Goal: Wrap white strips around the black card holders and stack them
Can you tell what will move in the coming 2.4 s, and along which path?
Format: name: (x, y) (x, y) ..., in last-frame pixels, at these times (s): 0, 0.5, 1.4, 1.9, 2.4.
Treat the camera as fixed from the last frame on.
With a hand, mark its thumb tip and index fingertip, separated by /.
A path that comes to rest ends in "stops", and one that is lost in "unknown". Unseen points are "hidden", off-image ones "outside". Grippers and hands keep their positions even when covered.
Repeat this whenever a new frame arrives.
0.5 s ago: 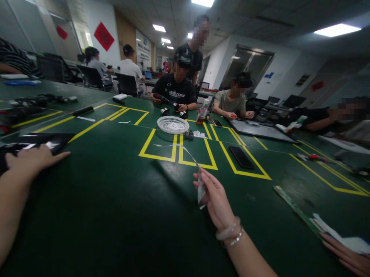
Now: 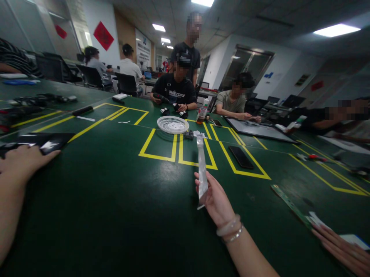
black glossy plastic holder: (32, 148) (35, 148) (161, 192) stops
white flat ribbon strip: (202, 160) (202, 170) (200, 166) (146, 192) (147, 197)
left hand: (67, 147)/(47, 163) (68, 147)/(32, 146) (150, 217)/(165, 185) (154, 208)/(161, 204) (152, 215)/(166, 200)
right hand: (205, 171)/(201, 171) (205, 172)/(201, 170) (201, 173)/(201, 166) (178, 201)/(169, 194) (177, 206)/(169, 201)

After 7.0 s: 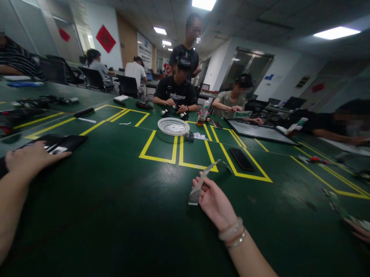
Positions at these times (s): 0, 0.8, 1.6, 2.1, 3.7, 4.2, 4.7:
black glossy plastic holder: hidden (161, 192) (160, 190) (160, 190) (52, 149) stops
white flat ribbon strip: (207, 171) (205, 166) (148, 198) (150, 199) (67, 152) (108, 157) (147, 191)
right hand: (202, 177)/(202, 173) (204, 175)/(200, 171) (174, 211)/(169, 204) (173, 211)/(168, 204) (179, 201)/(182, 207) (180, 201)/(174, 199) (170, 215)/(168, 196)

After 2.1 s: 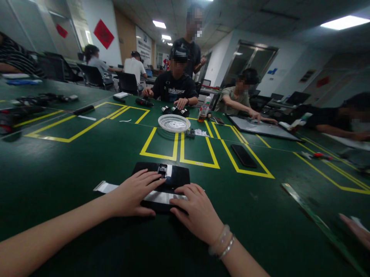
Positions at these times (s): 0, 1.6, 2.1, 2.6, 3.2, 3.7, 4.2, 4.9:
black glossy plastic holder: (161, 187) (52, 147) (52, 150) (52, 150) (53, 148) (85, 143) (163, 189) (163, 188)
white flat ribbon strip: (151, 196) (68, 150) (108, 154) (148, 188) (199, 158) (207, 162) (200, 152) (150, 193)
left hand: (154, 214)/(166, 183) (86, 147)/(64, 145) (114, 156)/(114, 147) (146, 194)/(156, 186) (89, 149)/(69, 150) (103, 148)/(89, 138) (154, 214)/(166, 182) (157, 201)/(160, 197)
right hand: (174, 208)/(169, 201) (181, 198)/(183, 203) (181, 198)/(175, 196) (171, 212)/(169, 193) (207, 171)/(203, 170) (207, 171)/(204, 171) (205, 173)/(201, 168) (177, 205)/(170, 199)

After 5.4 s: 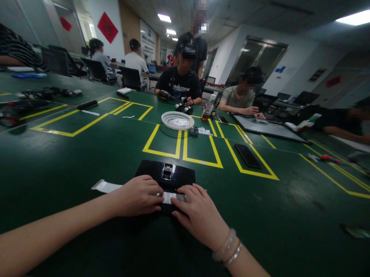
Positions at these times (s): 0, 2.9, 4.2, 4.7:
black glossy plastic holder: (166, 185) (166, 185) (68, 140) (162, 187)
white flat ribbon strip: (150, 194) (140, 171) (176, 169) (216, 162)
left hand: (159, 207)/(163, 202) (140, 174)/(153, 158) (93, 142)/(73, 132) (153, 208)/(167, 178)
right hand: (175, 211)/(170, 201) (180, 204)/(178, 199) (192, 188)/(193, 175) (217, 169)/(213, 169)

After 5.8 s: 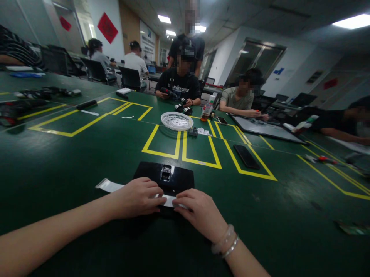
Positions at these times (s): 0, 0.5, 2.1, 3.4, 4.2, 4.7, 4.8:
black glossy plastic holder: (165, 187) (165, 188) (48, 143) (75, 139) (165, 194) stops
white flat ribbon strip: (151, 196) (153, 197) (65, 145) (210, 152) (165, 160) (151, 198) (149, 199)
left hand: (158, 208)/(165, 200) (157, 219)/(170, 183) (82, 142)/(66, 142) (96, 142)/(87, 136) (157, 232)/(174, 205) (152, 218)/(162, 205) (152, 220)/(163, 206)
right hand: (177, 208)/(173, 204) (175, 210)/(172, 204) (188, 194)/(181, 187) (218, 169)/(208, 169) (185, 194)/(183, 181) (177, 210)/(171, 204) (177, 211)/(170, 206)

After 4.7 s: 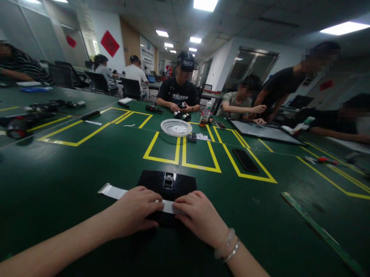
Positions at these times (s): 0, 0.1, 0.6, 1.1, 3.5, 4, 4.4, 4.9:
black glossy plastic holder: (166, 196) (166, 196) (166, 196) (167, 198) (70, 154) (70, 154) (120, 177) (165, 198)
white flat ribbon strip: (152, 202) (150, 204) (151, 205) (153, 207) (140, 183) (170, 180) (195, 161) (193, 149)
left hand: (153, 223)/(163, 209) (153, 225)/(163, 211) (153, 226)/(164, 212) (152, 227)/(165, 204) (145, 184)/(153, 177) unknown
right hand: (178, 213)/(171, 208) (178, 214)/(171, 210) (178, 219)/(170, 214) (176, 224)/(171, 215) (180, 207)/(180, 198) (185, 196)/(186, 180) (205, 176)/(203, 169) (206, 175)/(204, 168)

